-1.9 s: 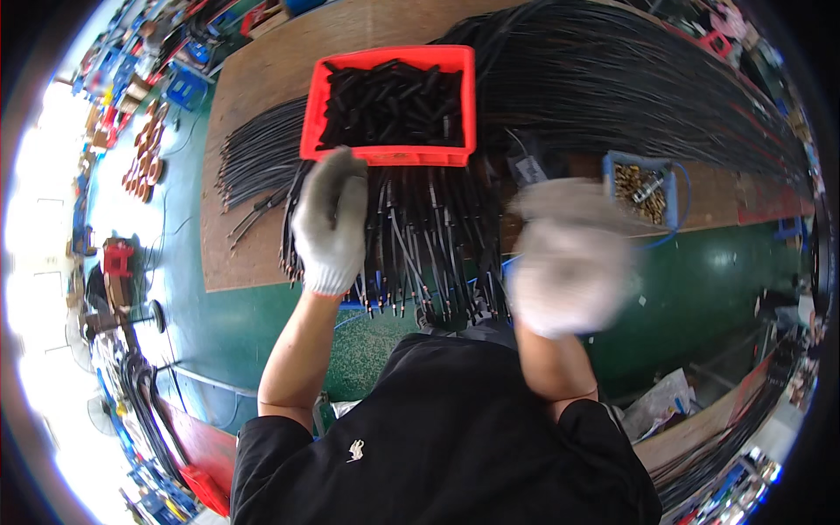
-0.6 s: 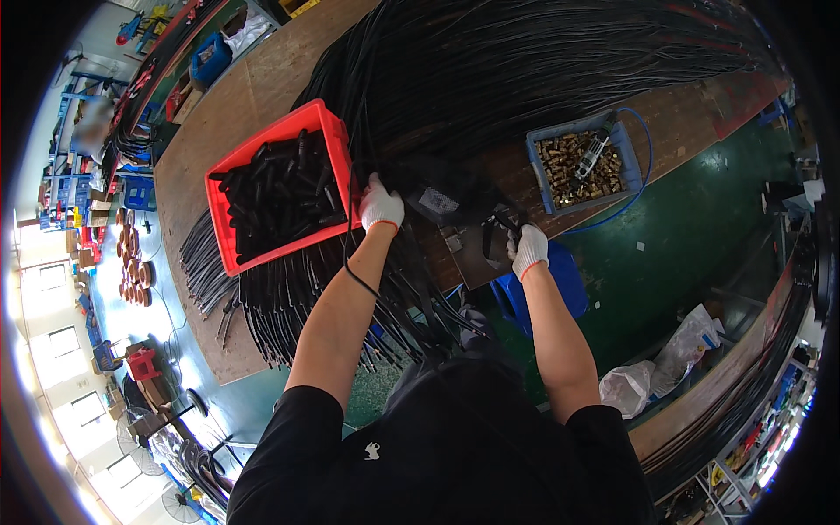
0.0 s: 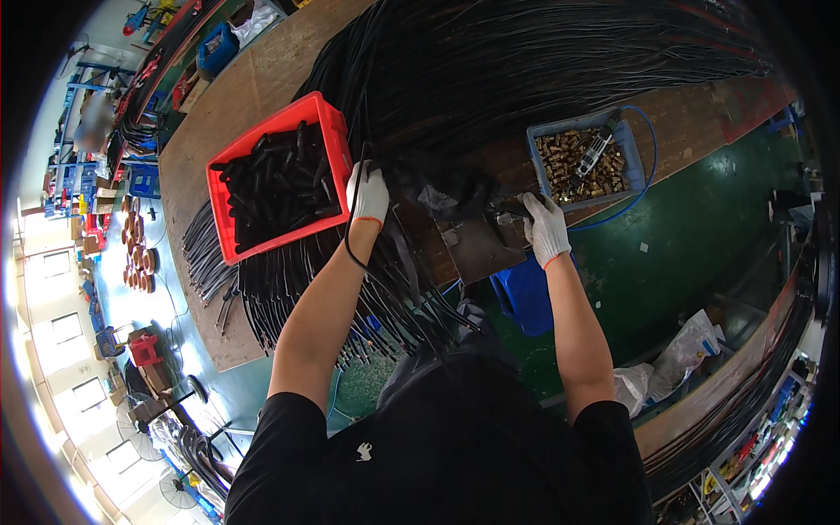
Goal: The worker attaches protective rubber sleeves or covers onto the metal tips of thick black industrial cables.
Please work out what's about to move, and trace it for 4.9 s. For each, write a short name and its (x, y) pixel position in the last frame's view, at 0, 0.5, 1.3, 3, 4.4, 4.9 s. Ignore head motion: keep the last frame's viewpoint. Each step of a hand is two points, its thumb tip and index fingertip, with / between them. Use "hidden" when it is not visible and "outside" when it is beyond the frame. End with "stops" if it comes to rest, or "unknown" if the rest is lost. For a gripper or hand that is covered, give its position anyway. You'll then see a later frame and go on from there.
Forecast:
black waist pouch with strap: (446, 192) (440, 187) (463, 215) (558, 395) (600, 378) (524, 434)
left hand: (374, 167)/(378, 163) (346, 176)/(350, 167) (297, 277)/(302, 251) (499, 458)/(513, 440) (393, 389)/(392, 373) (366, 423)/(364, 416)
right hand: (526, 193)/(522, 197) (552, 179)/(544, 183) (621, 156)/(620, 150) (655, 401)/(661, 369) (589, 412)/(595, 407) (521, 464)/(529, 463)

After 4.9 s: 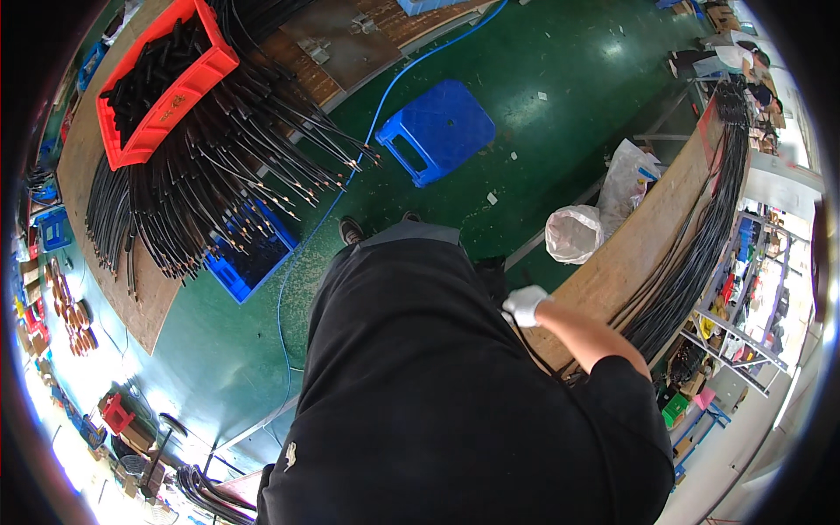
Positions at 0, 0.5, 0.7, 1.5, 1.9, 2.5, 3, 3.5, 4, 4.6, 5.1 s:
left hand: (307, 331)/(303, 326) (288, 309)/(290, 307) (287, 322)/(290, 320) (290, 389)/(295, 394) (301, 356)/(311, 360) (295, 338)/(311, 342) (319, 314)/(333, 316) (310, 327)/(287, 300) (330, 307)/(326, 285) (373, 294)/(375, 280) (380, 294)/(379, 297)
right hand: (504, 317)/(513, 315) (479, 295)/(487, 292) (478, 304)/(485, 301) (530, 352)/(531, 350) (530, 319)/(533, 320) (535, 322)/(531, 316) (519, 274)/(507, 275) (503, 243)/(494, 244) (439, 261)/(435, 265) (378, 288)/(380, 292) (379, 266)/(379, 261)

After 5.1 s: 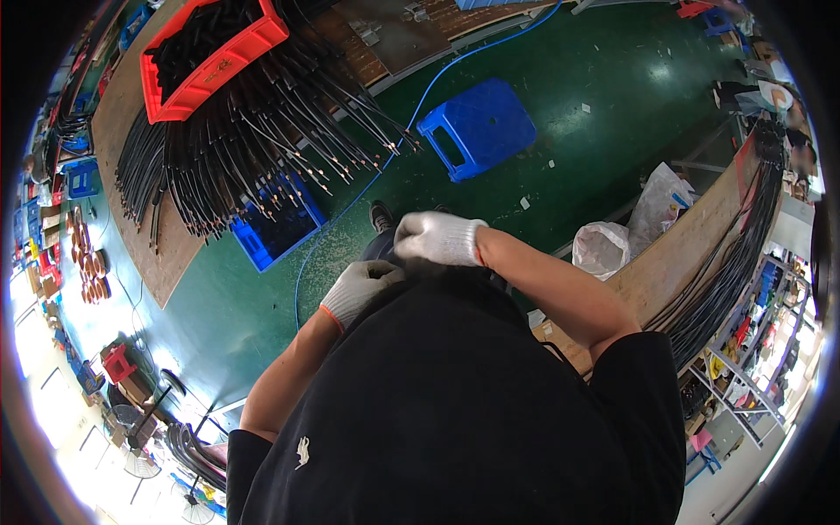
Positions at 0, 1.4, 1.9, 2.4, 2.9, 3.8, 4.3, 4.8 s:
left hand: (400, 275)/(398, 278) (331, 260)/(348, 262) (374, 275)/(380, 262) (383, 278)/(383, 267) (389, 282)/(385, 269) (386, 285)/(388, 264) (300, 309)/(316, 306) (382, 352)/(377, 349)
right hand: (402, 246)/(403, 242) (427, 239)/(413, 239) (405, 252)/(400, 250) (407, 261)/(407, 259) (407, 265)/(407, 263) (416, 269)/(419, 262) (492, 204)/(481, 218) (483, 175)/(481, 174)

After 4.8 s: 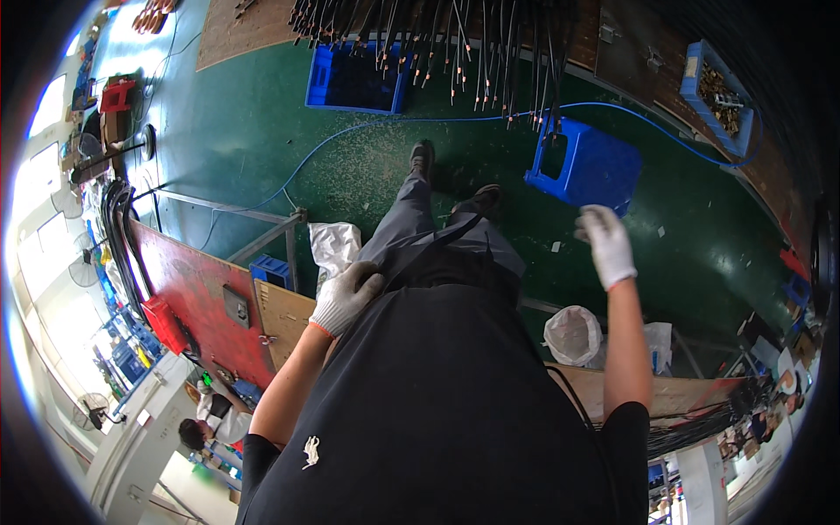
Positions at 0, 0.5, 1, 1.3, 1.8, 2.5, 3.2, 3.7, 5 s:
left hand: (377, 277)/(371, 269) (311, 184)/(322, 176) (257, 197)/(294, 204) (255, 140)/(276, 143) (260, 196)/(268, 201) (207, 130)/(213, 135) (197, 103)/(201, 105) (183, 46)/(188, 49) (169, 45)/(174, 47)
right hand: (587, 218)/(583, 214) (511, 265)/(508, 263) (440, 238)/(444, 238) (434, 125)/(440, 133) (214, 161)/(226, 174) (300, 108)/(316, 111) (368, 214)/(372, 217) (245, 183)/(249, 185) (110, 76)/(129, 71)

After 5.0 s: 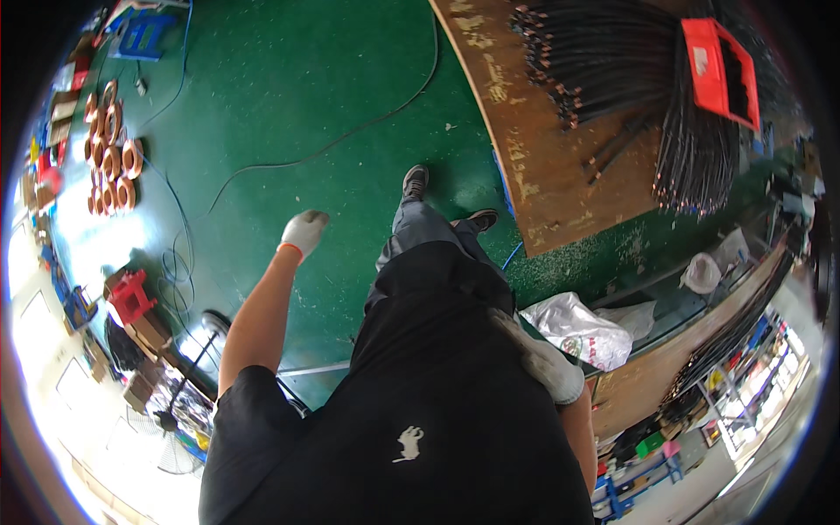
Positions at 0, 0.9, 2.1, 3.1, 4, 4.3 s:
left hand: (322, 215)/(320, 214) (374, 122)/(364, 121) (575, 83)/(571, 81) (589, 69)/(599, 56) (562, 58)/(580, 50) (557, 76)/(577, 70)
right hand: (520, 360)/(493, 320) (560, 260)/(550, 255) (551, 209)/(539, 202) (552, 286)/(544, 288) (530, 452)/(567, 431) unknown

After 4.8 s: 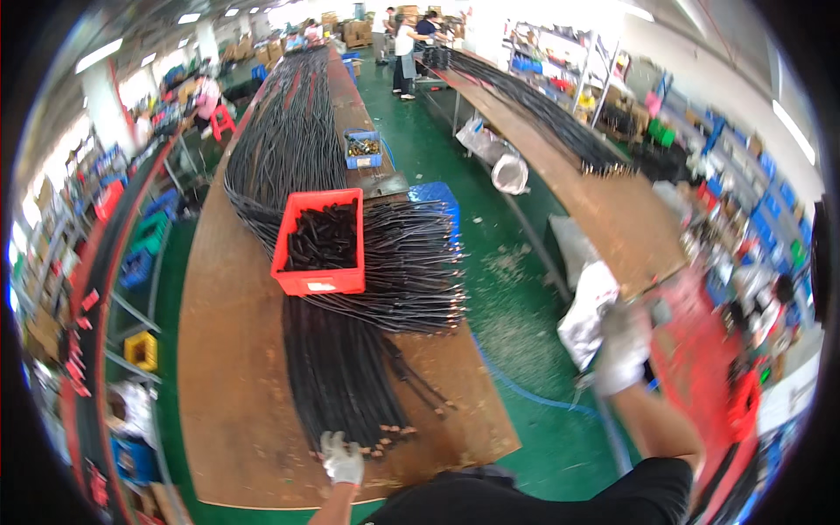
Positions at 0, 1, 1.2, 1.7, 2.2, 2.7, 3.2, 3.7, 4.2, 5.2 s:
red plastic bin of rubber sleeves: (322, 241) (322, 241) (322, 241) (321, 246) (322, 275) (342, 307) (341, 330) (284, 425) stops
pair of black cables with sleeves: (398, 361) (425, 357) stops
left hand: (357, 442)/(346, 432) (408, 400)/(392, 385) (409, 401)/(396, 384) (408, 399)/(399, 383) (398, 392)/(392, 382) (351, 361)/(359, 368) (334, 383)/(334, 379) (291, 475)/(291, 468) (330, 486)/(328, 482) outside
right hand: (644, 347)/(647, 341) (446, 396)/(445, 387) (436, 369)/(436, 364) (362, 284)/(363, 270) (361, 315)/(368, 307) (388, 382)/(381, 369) (488, 436)/(491, 430) (537, 454)/(538, 452) (521, 490)/(520, 485) (555, 501)/(550, 498)

